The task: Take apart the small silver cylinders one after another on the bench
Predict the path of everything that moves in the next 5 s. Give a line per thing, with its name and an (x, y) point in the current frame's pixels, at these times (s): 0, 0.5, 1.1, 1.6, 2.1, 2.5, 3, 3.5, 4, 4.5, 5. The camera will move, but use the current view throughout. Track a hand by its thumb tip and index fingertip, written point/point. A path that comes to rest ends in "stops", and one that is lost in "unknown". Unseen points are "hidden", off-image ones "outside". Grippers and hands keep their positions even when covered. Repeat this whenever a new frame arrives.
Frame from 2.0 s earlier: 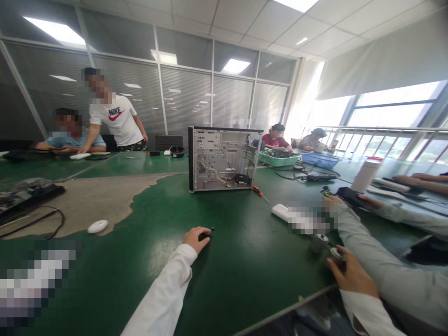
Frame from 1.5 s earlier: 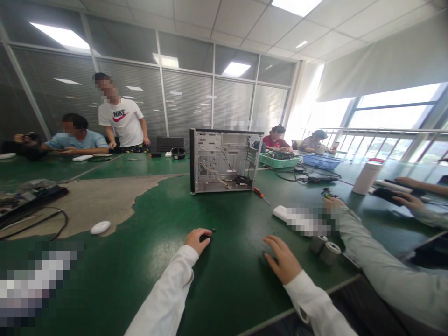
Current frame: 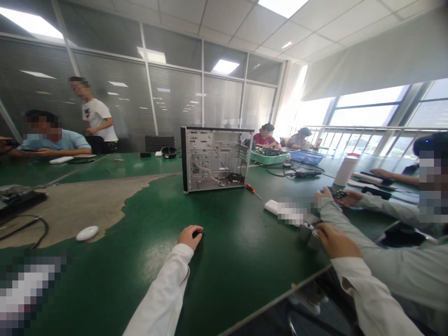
small silver cylinder: (305, 232) (305, 232) (306, 228) (290, 216) (197, 224) (197, 226) (196, 225) (197, 226) (198, 223) stops
left hand: (199, 235)/(203, 230) (199, 235)/(203, 230) (199, 235)/(203, 230) (199, 235)/(203, 230) (190, 237)/(188, 220) (189, 237)/(190, 222) (198, 236)/(194, 225) (199, 234)/(195, 228) (196, 228)/(194, 227) (192, 219)/(197, 229) (193, 220)/(197, 229)
right hand: (320, 231)/(317, 229) (318, 232)/(321, 234) (306, 232)/(308, 220) (288, 217)/(289, 208) (198, 229)/(198, 211) (213, 232)/(208, 214) (206, 232)/(199, 216) (204, 233)/(198, 218) (208, 224)/(206, 213) stops

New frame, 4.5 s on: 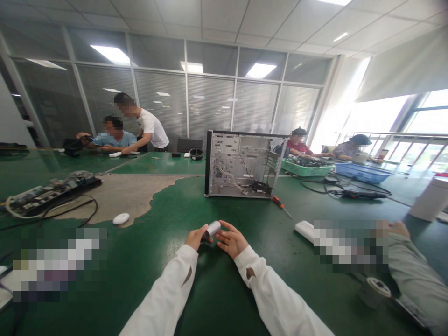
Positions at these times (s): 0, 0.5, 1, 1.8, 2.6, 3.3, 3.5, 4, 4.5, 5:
small silver cylinder: (214, 229) (214, 228) (216, 231) (217, 233) (218, 230) (213, 232) (209, 232) (214, 235) (217, 240) (218, 240)
left hand: (207, 224)/(212, 236) (208, 225)/(211, 236) (215, 241)/(211, 232) (215, 238)/(217, 226) (217, 241)/(215, 231) (214, 240)/(214, 230) (213, 240)/(208, 231) (217, 246)/(213, 235) (219, 251)/(217, 239) (219, 251)/(217, 239)
right hand: (223, 234)/(222, 222) (224, 233)/(222, 221) (226, 233)/(224, 223) (223, 230)/(217, 233) (220, 239)/(220, 224) (218, 242)/(219, 223) (217, 242)/(219, 229) (220, 238)/(217, 228) (220, 235)/(218, 233) (224, 231)/(221, 229)

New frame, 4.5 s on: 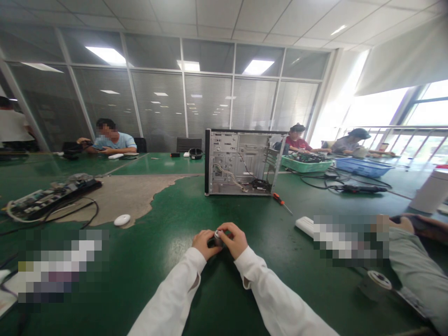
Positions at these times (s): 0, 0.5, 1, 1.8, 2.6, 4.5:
small silver cylinder: (218, 238) (219, 238) (210, 231) (210, 232) (213, 233) (373, 291)
tiny dark insert: hidden (222, 227) (227, 234) stops
left hand: (220, 249)/(218, 238) (221, 249)/(218, 237) (211, 241)/(208, 227) (207, 243)/(208, 229) (207, 242)/(210, 232) (210, 243)/(218, 234)
right hand: (221, 234)/(218, 232) (224, 229)/(222, 227) (229, 235)/(227, 233) (243, 234)/(236, 227) (230, 236)/(226, 220) (307, 278)/(303, 262)

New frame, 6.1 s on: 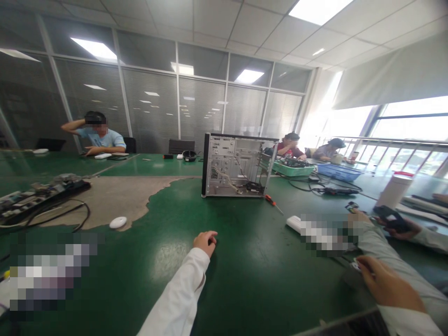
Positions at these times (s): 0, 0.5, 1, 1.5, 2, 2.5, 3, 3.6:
small silver cylinder: hidden hidden (361, 267) (302, 253) (231, 237) (215, 231) (218, 232) (220, 228)
left hand: (211, 245)/(217, 235) (211, 245)/(217, 236) (211, 244)/(217, 236) (211, 245)/(217, 236) (207, 243)/(214, 233) (212, 245)/(212, 228) (216, 241)/(211, 232) (214, 230)/(210, 225)
right hand: (360, 266)/(358, 262) (356, 269)/(358, 265) (373, 271)/(348, 255) unknown

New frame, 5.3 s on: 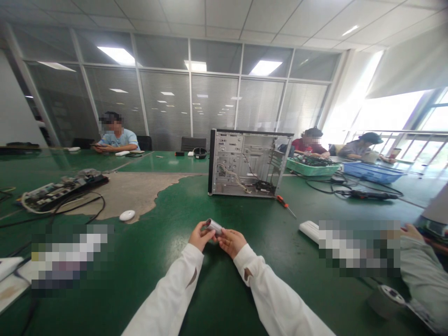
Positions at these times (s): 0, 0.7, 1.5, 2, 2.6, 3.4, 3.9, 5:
small silver cylinder: (216, 228) (223, 234) (220, 229) (218, 231) (216, 233) stops
left hand: (216, 231)/(211, 225) (218, 242)/(221, 229) (219, 242)/(217, 228) (216, 240)/(216, 229) (216, 241)/(217, 229) (222, 243)/(219, 236) (214, 242)/(216, 231) (221, 246)/(220, 233)
right hand: (221, 228)/(223, 232) (224, 227)/(219, 233) (219, 238)/(222, 225) (218, 240)/(221, 223) (218, 241)/(217, 225) (220, 236)/(220, 223) (218, 242)/(217, 224) (221, 233)/(218, 230)

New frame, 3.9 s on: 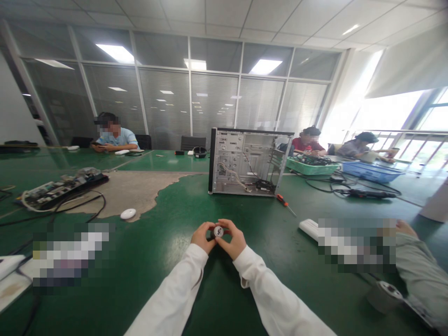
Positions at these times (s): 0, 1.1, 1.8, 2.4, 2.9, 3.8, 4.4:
small silver cylinder: (218, 232) (218, 234) (218, 232) (210, 228) stops
tiny dark insert: hidden hidden (229, 220) (228, 235) stops
left hand: (215, 239)/(217, 229) (222, 243)/(221, 231) (219, 241)/(218, 229) (210, 238)/(209, 224) (206, 240)/(209, 224) stops
right hand: (220, 240)/(219, 222) (223, 231)/(219, 228) (231, 223)/(229, 221) (238, 224)/(235, 221) stops

